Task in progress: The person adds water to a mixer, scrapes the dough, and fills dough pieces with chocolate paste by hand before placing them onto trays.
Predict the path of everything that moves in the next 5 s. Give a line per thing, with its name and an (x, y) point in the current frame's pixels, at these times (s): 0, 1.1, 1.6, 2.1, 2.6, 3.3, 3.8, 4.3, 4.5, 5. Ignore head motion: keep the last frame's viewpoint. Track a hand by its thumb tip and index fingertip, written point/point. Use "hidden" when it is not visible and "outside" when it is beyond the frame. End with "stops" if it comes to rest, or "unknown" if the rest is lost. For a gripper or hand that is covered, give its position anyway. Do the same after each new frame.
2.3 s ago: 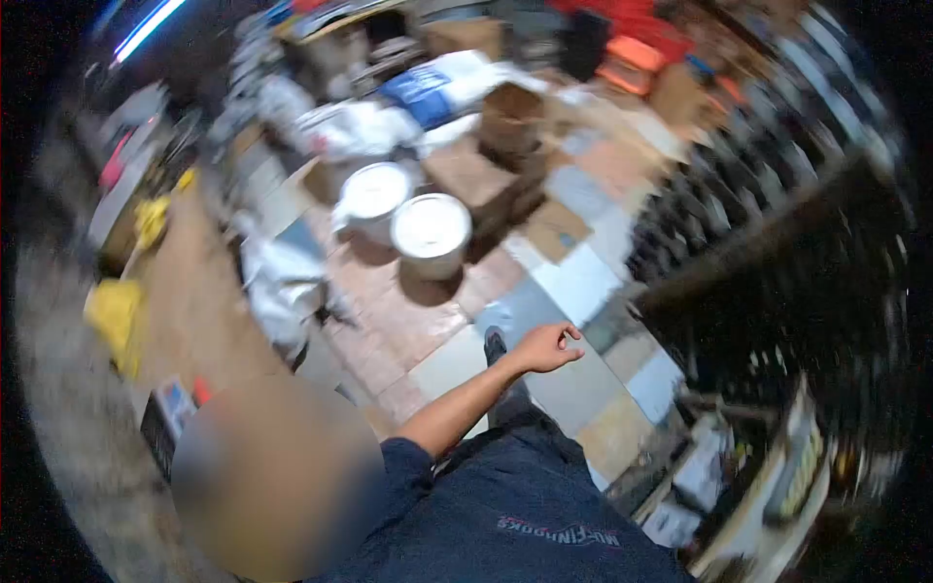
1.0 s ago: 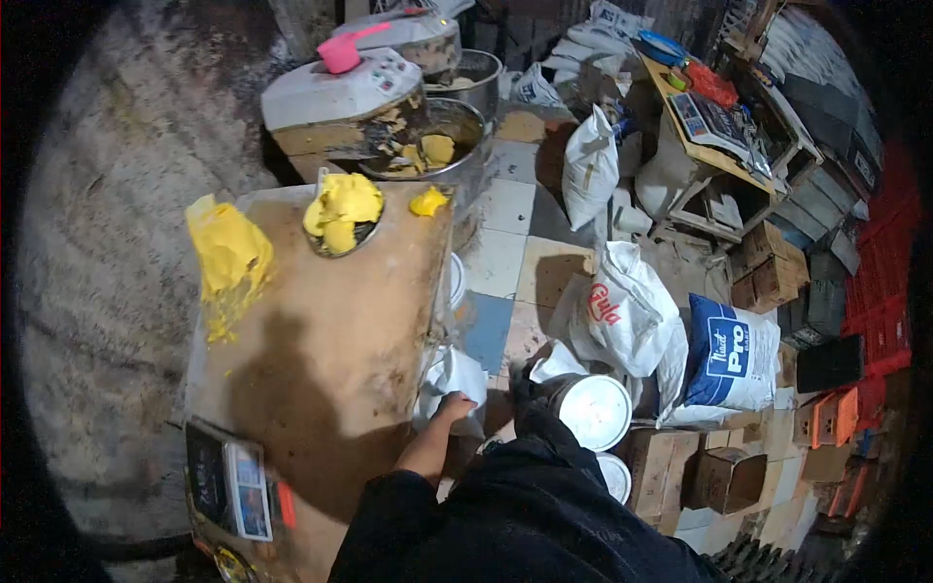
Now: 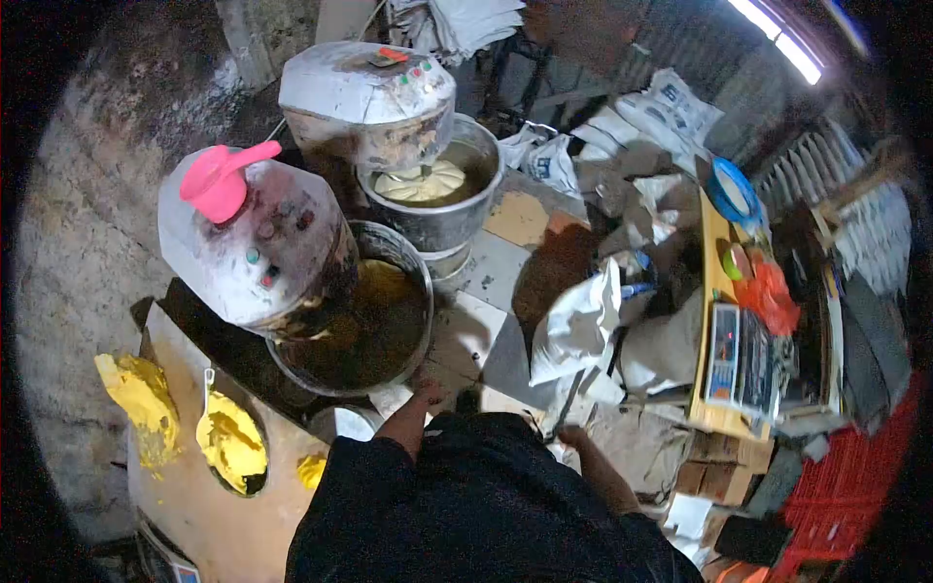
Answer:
orange-handled dough scraper: (389, 57) (381, 55) (388, 27) (447, 109) (487, 172) (486, 168) stops
left hand: (450, 397)/(442, 390) (428, 362)/(430, 362) (493, 345)/(496, 347) (524, 345)/(526, 350) (560, 338)/(566, 340) (533, 328)/(540, 328) (543, 336)/(547, 337) (556, 330)/(561, 334) stops
right hand: (548, 434)/(553, 428) (400, 59)/(390, 57) (390, 33)/(380, 16) (467, 198)/(468, 199) (470, 183)/(477, 185) (470, 178)/(477, 180) stops

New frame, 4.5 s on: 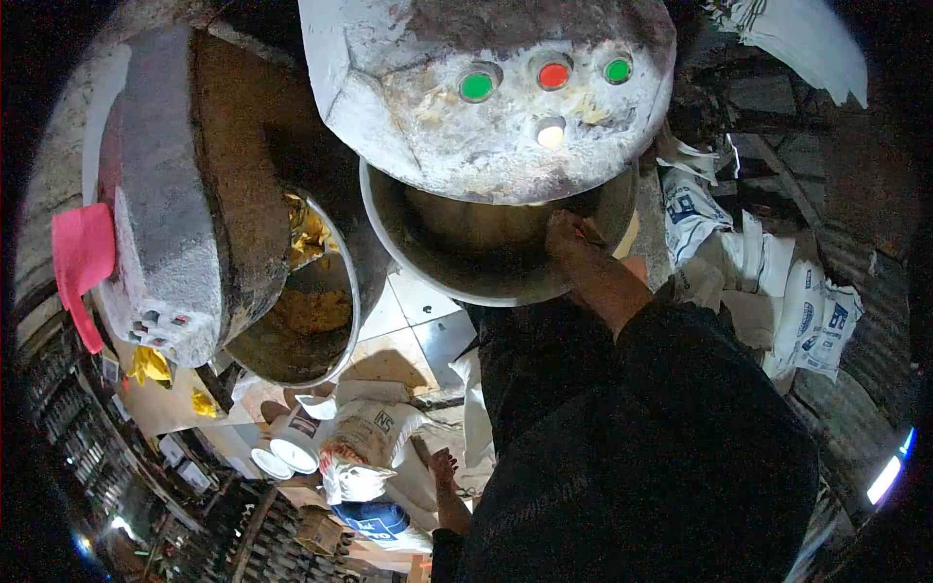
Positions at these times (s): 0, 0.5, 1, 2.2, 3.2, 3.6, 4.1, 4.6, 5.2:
orange-handled dough scraper: (586, 229) (586, 227) (592, 220) hidden hidden hidden (505, 196) (535, 181) (523, 199)
left hand: (442, 446)/(446, 447) (441, 446)/(444, 445) (441, 454)/(444, 453) (460, 461)/(458, 457) (459, 452)/(460, 449) (468, 454)/(471, 455) (431, 446)/(433, 442) (430, 449)/(434, 446) (454, 461)/(456, 460)
right hand: (551, 224)/(559, 227) (553, 222)/(560, 223) (557, 217)/(563, 216) (556, 214)/(563, 211) (562, 183)/(566, 176) (585, 164)/(581, 153) (510, 212)/(507, 197) (525, 199)/(528, 188) (515, 187)/(520, 170)

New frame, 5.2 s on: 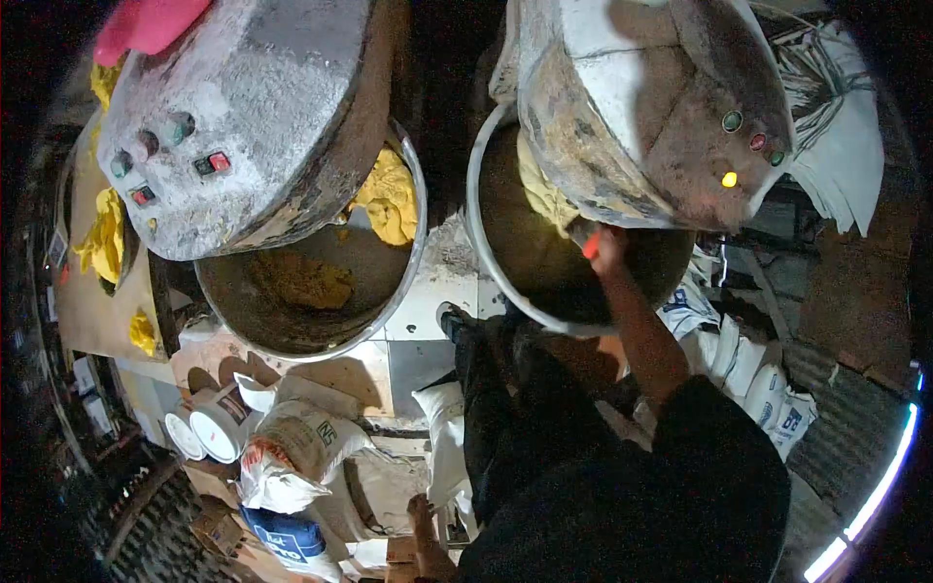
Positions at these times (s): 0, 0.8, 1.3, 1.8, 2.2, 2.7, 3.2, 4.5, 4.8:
orange-handled dough scraper: (586, 239) (586, 262) (783, 163) (736, 52) (754, 75) stops
pink plastic water scoop: (153, 20) (153, 20) (153, 20) (153, 20) outside outside (500, 297) (571, 320) (565, 319)
left hand: (422, 495)/(422, 494) (404, 468)/(410, 467) (440, 405)/(440, 398) (400, 433)/(408, 430) (343, 443)/(348, 437) (385, 449)/(387, 446) (399, 419)/(400, 414) (460, 426)/(459, 424) (465, 430)/(463, 427)
right hand: (601, 222)/(606, 210) (595, 281)/(590, 265) (825, 223)/(842, 201) (768, 61)/(754, 18) unknown

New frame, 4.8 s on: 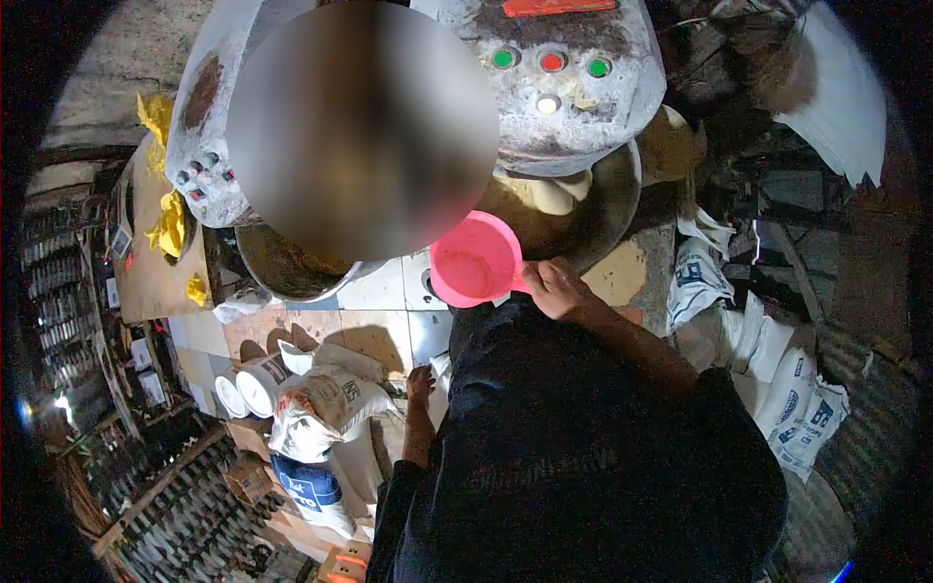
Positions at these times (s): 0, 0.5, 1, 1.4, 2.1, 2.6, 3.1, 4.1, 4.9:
pink plastic water scoop: (475, 259) (473, 260) (474, 259) (473, 259) (469, 266) (469, 266) (465, 269) (462, 269) (404, 225)
left hand: (427, 367)/(429, 366) (425, 364)/(427, 364) (424, 359)/(426, 359) (423, 357)/(427, 359) (424, 359)/(427, 360) (424, 357)/(428, 357) (427, 361)/(429, 360) (427, 360)/(429, 359) (401, 360)/(404, 361)
right hand: (523, 276)/(523, 270) (521, 274)/(517, 267) (526, 275)/(517, 260) (527, 276)/(517, 257) (522, 279)/(513, 262) (524, 279)/(514, 265) (520, 279)/(517, 270) (516, 280)/(507, 269) (435, 221)/(459, 221)

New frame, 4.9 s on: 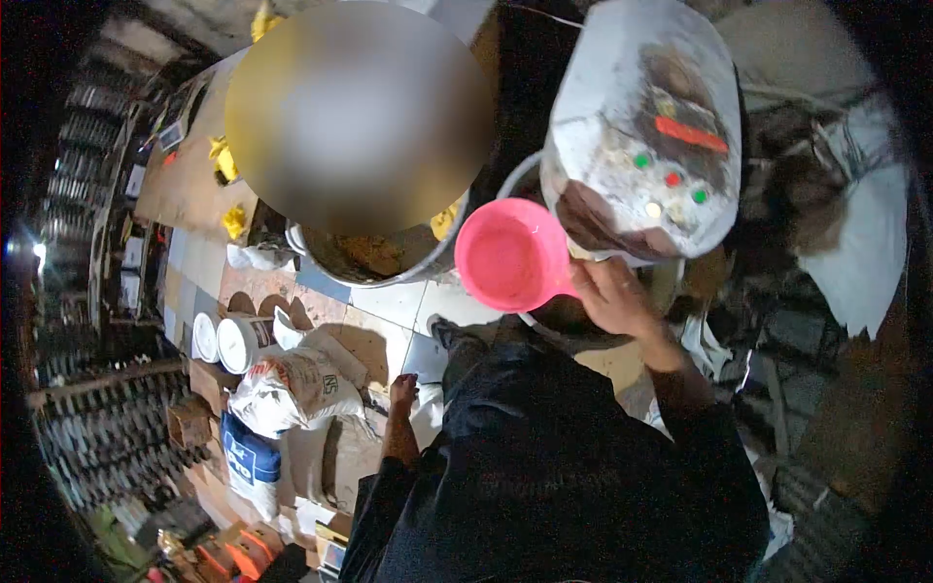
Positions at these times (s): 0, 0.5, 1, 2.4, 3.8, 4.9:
pink plastic water scoop: (513, 257) (319, 55) (316, 29) hidden hidden hidden
left hand: (414, 374)/(414, 376) (370, 414)/(377, 416) (350, 433)/(349, 431) (194, 341)/(196, 340) (125, 278)/(125, 278) (77, 224)/(76, 223)
right hand: (573, 268)/(579, 274) (363, 41)/(377, 66) (331, 12)/(339, 27) (122, 249)/(123, 249) (106, 218)/(107, 217) (87, 184)/(85, 179)

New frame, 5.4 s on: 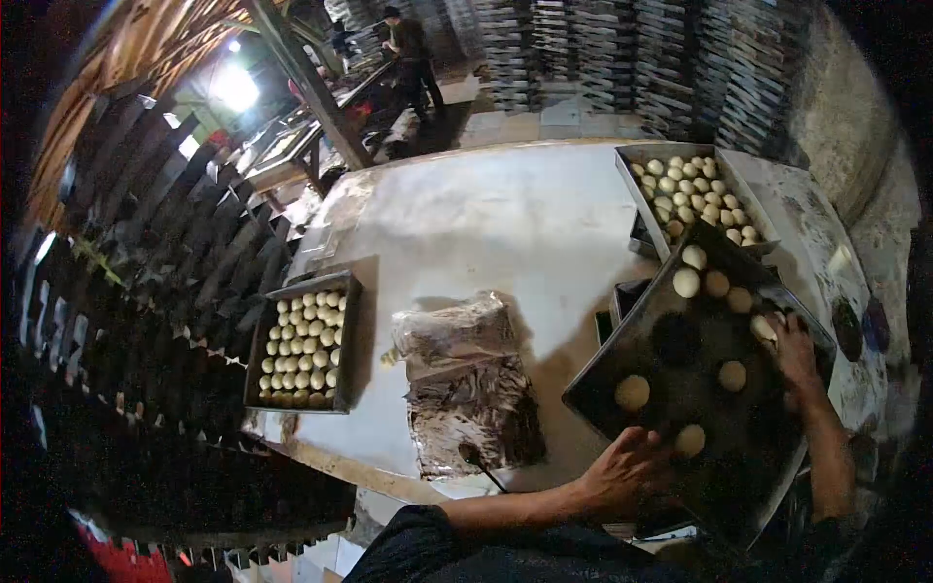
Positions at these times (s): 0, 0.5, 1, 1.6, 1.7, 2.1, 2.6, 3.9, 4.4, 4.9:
clump of four dough balls: (767, 329) (845, 372) (412, 478) (369, 438) stops
pale dough ball: hidden (793, 401) (793, 401) (793, 401) (793, 401) (794, 393) (739, 473) outside outside (408, 538)
pale dough ball: hidden (805, 383) (805, 383) (805, 383) (805, 383) (808, 375) (762, 436) (553, 466) stops
left hand: (662, 498)/(669, 471) (656, 493)/(673, 471) (319, 465)/(312, 463) (305, 475)/(302, 476) (333, 470)/(328, 471) (520, 488)/(525, 478) (622, 541)/(641, 493) outside outside (385, 535)/(400, 535)
right hand: (765, 342)/(772, 311) (869, 351)/(852, 331) (400, 492)/(406, 471) (399, 468)/(389, 446) (465, 480)/(461, 463) (789, 407)/(811, 368) (727, 500)/(764, 453) outside outside (396, 521)/(400, 514)

